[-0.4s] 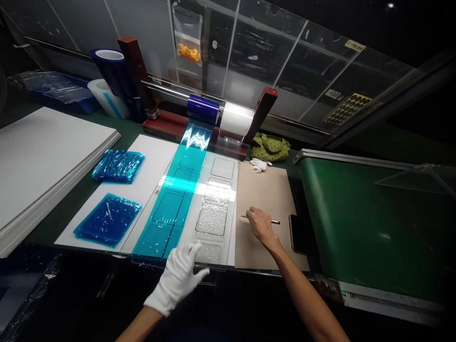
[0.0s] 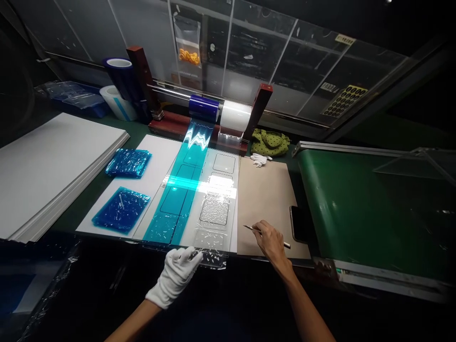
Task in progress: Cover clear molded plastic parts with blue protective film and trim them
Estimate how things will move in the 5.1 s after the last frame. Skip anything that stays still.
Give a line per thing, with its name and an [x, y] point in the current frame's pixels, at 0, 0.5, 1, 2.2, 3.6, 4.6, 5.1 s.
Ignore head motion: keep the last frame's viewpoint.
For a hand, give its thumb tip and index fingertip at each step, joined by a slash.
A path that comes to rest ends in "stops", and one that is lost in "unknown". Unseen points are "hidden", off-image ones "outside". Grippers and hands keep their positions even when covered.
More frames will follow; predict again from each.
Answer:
slim metal utility knife: [268, 237] [254, 239] [217, 228] [245, 235] [238, 242] [224, 219] [190, 182]
clear square plastic cover: [209, 250] [207, 219] [203, 250] hidden hidden [177, 200] [177, 200]
clear square plastic cover: [214, 211] [214, 211] [214, 211] [214, 211] [206, 198] [193, 178] [188, 171]
left hand: [191, 258]/[201, 253] [192, 223]/[194, 223] [181, 251]/[194, 250] unknown
right hand: [255, 229]/[253, 230] [246, 233]/[243, 233] [206, 225]/[205, 231] [241, 232]/[238, 234] [231, 237]/[234, 242] [216, 215]/[218, 219] [178, 178]/[178, 183]

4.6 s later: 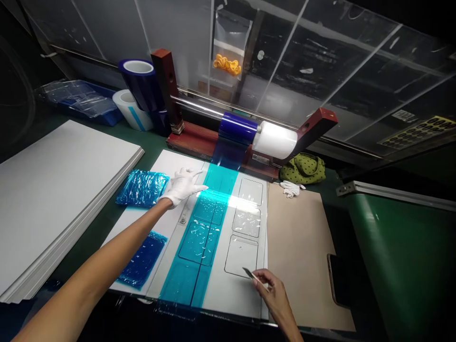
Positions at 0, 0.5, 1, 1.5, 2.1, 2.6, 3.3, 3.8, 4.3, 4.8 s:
slim metal utility knife: [259, 282] [216, 222] [233, 229] [232, 269] [207, 265] [237, 277] [207, 256] [235, 261] stops
clear square plastic cover: [220, 218] [212, 204] stops
blue protective film piece: [185, 284] [185, 284] [185, 284] [185, 284] [181, 285] [184, 287] [139, 304] [125, 267] [131, 262] [131, 261]
right hand: [252, 277]/[251, 279] [202, 217]/[201, 220] [223, 225]/[220, 230] [222, 262]/[215, 262] [196, 262]/[193, 268] [227, 270]/[221, 270] [203, 256]/[198, 253] [232, 260]/[232, 259] [230, 264]/[231, 265] [232, 264]/[232, 264]

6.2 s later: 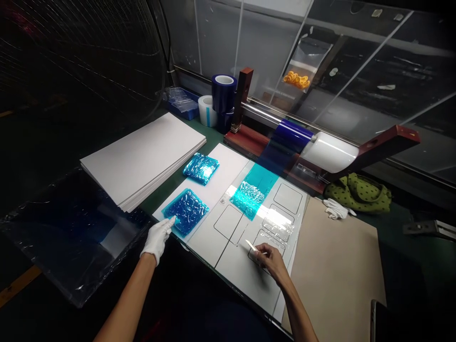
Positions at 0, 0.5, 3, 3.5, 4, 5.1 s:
slim metal utility knife: [256, 251] [265, 255] [322, 295] stops
left hand: [177, 220]/[174, 218] [168, 225]/[169, 232] unknown
right hand: [255, 251]/[255, 254] [264, 254]/[263, 256] unknown

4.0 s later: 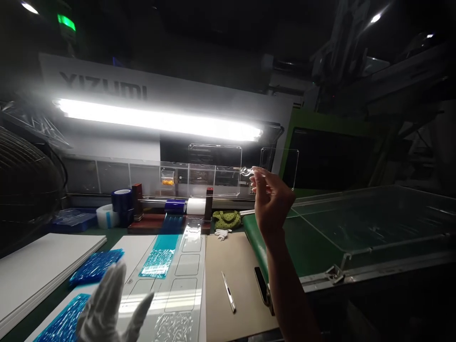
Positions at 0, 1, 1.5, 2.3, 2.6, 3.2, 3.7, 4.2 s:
clear square plastic cover: [215, 166] [265, 172] [210, 198] [223, 236] [204, 323] outside outside outside
clear square plastic cover: [279, 169] [278, 257] [295, 243] [298, 272] [280, 304] outside outside outside
curved clear plastic runner: [248, 172] [265, 208] [252, 218] [254, 251] [239, 289] [210, 337] outside [202, 341]
right hand: [257, 174]/[250, 170] [285, 219]/[272, 212] [272, 238]/[259, 233] [279, 286]/[265, 286] [256, 315]/[244, 319] outside/[237, 293] outside/[227, 303] outside/[222, 292]

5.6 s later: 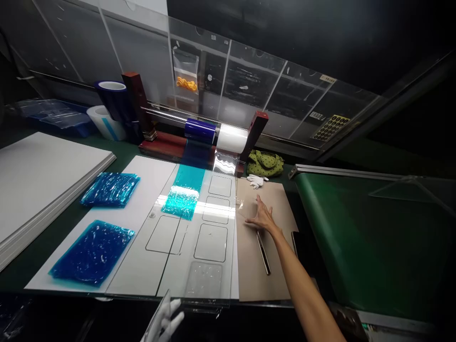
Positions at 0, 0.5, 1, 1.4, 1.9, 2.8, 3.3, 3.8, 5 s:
slim metal utility knife: [263, 253] [261, 247] outside outside hidden outside [280, 265] stops
clear square plastic cover: hidden [168, 325] outside outside hidden outside outside outside [212, 242]
right hand: [247, 219]/[258, 193] [260, 238]/[260, 241] outside unknown

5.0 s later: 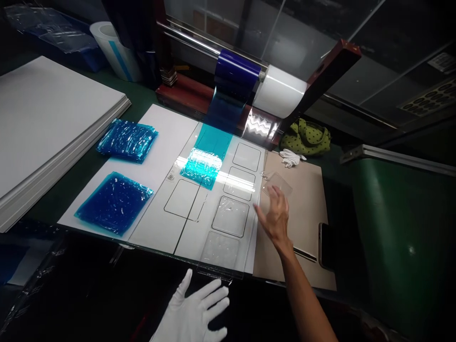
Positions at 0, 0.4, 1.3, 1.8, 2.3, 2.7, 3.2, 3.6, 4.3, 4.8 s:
slim metal utility knife: [299, 253] [299, 253] [299, 253] [299, 253] [299, 253] [299, 253] [299, 253] [299, 253] [302, 269] outside
clear square plastic cover: [279, 187] [280, 184] outside outside outside outside outside outside outside outside
curved clear plastic runner: [266, 179] [269, 177] outside outside outside outside hidden hidden hidden hidden
left hand: [197, 289]/[220, 282] [187, 285]/[225, 286] outside outside outside outside outside outside outside unknown
right hand: [258, 202]/[268, 185] [276, 173]/[273, 175] outside outside outside outside outside outside [314, 293]/[299, 279] unknown

